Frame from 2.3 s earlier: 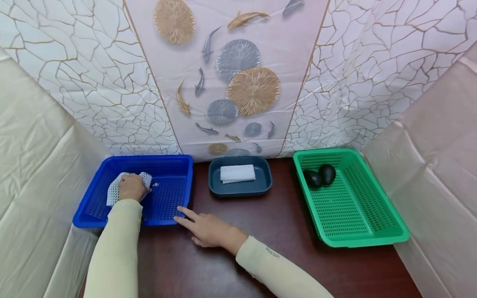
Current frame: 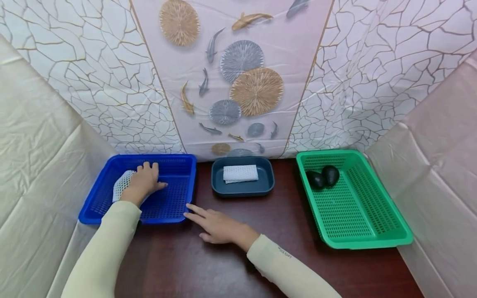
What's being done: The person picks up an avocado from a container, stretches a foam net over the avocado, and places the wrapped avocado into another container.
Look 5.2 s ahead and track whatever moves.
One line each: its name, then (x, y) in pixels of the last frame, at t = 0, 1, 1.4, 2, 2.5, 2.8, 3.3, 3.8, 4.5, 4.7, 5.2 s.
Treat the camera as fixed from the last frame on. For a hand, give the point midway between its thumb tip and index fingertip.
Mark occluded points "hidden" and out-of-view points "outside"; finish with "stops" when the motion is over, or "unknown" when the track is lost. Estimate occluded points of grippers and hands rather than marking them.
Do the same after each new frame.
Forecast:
left hand: (167, 175) (203, 178) (223, 189) (234, 195) (236, 195) (236, 196) (235, 196) (234, 193) stops
right hand: (198, 223) (258, 198) (280, 188) (314, 176) (331, 170) (334, 167) (337, 164) (336, 167) (339, 167) (342, 166) (341, 162)

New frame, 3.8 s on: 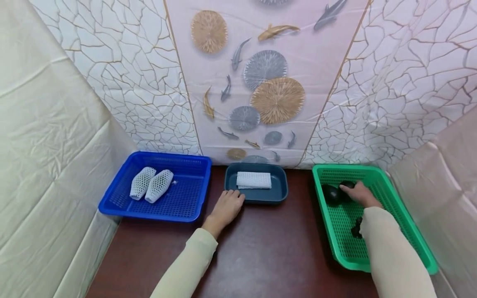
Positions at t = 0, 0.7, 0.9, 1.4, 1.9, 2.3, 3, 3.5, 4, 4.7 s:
dark avocado: (347, 189) (351, 191) (355, 190) (355, 187) (347, 186) (332, 190) (298, 208) (284, 223) (280, 232) (277, 232)
right hand: (354, 183) (358, 184) (361, 183) (360, 179) (349, 180) (333, 185) (299, 204) (285, 219) (282, 227) (279, 227)

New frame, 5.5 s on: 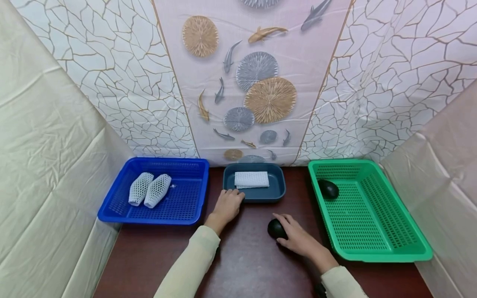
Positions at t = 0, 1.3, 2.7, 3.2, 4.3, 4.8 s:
left hand: (246, 198) (251, 179) stops
right hand: (279, 224) (275, 199) (278, 197) (280, 196) (269, 192) (278, 180)

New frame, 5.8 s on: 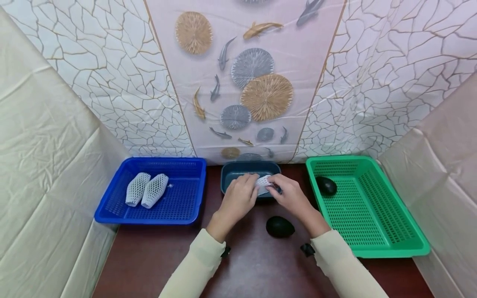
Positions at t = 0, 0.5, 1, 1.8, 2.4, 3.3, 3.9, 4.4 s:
white foam net: (261, 185) (262, 194) (259, 199) (264, 201) (258, 206) (260, 203) (260, 204) (256, 201)
left hand: (263, 180) (263, 181) (259, 181) (266, 196) (258, 190) (266, 200) (262, 201) (258, 200)
right hand: (270, 185) (274, 195) (275, 204) (272, 201) (275, 209) (273, 204) (275, 204) (281, 213)

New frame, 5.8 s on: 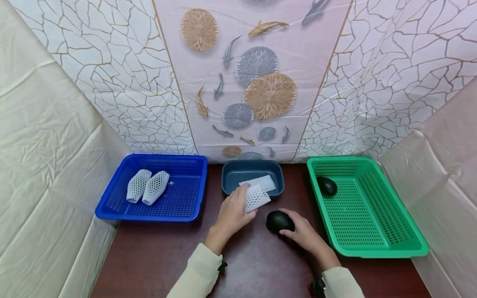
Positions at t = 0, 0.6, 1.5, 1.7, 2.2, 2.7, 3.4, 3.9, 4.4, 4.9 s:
dark avocado: (280, 222) (283, 208) (278, 196) (277, 198) (272, 200) (270, 202) (266, 204) stops
white foam net: (256, 197) (254, 196) (256, 199) (257, 200) (260, 201) stops
left hand: (257, 196) (256, 195) (258, 199) (259, 199) (263, 201) (266, 203) (269, 203) (266, 202) (261, 203) (265, 202)
right hand: (284, 219) (288, 207) (283, 194) (281, 196) (279, 199) (276, 201) (274, 201) (278, 200) stops

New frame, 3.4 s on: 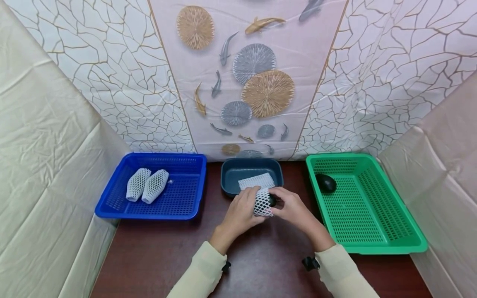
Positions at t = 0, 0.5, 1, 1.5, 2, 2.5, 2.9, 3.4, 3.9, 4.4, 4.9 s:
dark avocado: (265, 201) (263, 200) (263, 199) (262, 199) (261, 203) (254, 199) (233, 192) (212, 180) (186, 174) (179, 176) (176, 180)
white foam net: (262, 202) (263, 200) (261, 199) (262, 199) (263, 203) (258, 199) (239, 190) (217, 177) (192, 170) (181, 174) (179, 177)
left hand: (268, 200) (265, 199) (260, 201) (264, 200) (265, 201) (262, 197) (245, 190) (221, 178) (197, 171) (187, 171) (185, 181)
right hand: (273, 199) (277, 197) (279, 196) (277, 199) (274, 203) (268, 195) (262, 191) (239, 202) (215, 212) (203, 220) (202, 222)

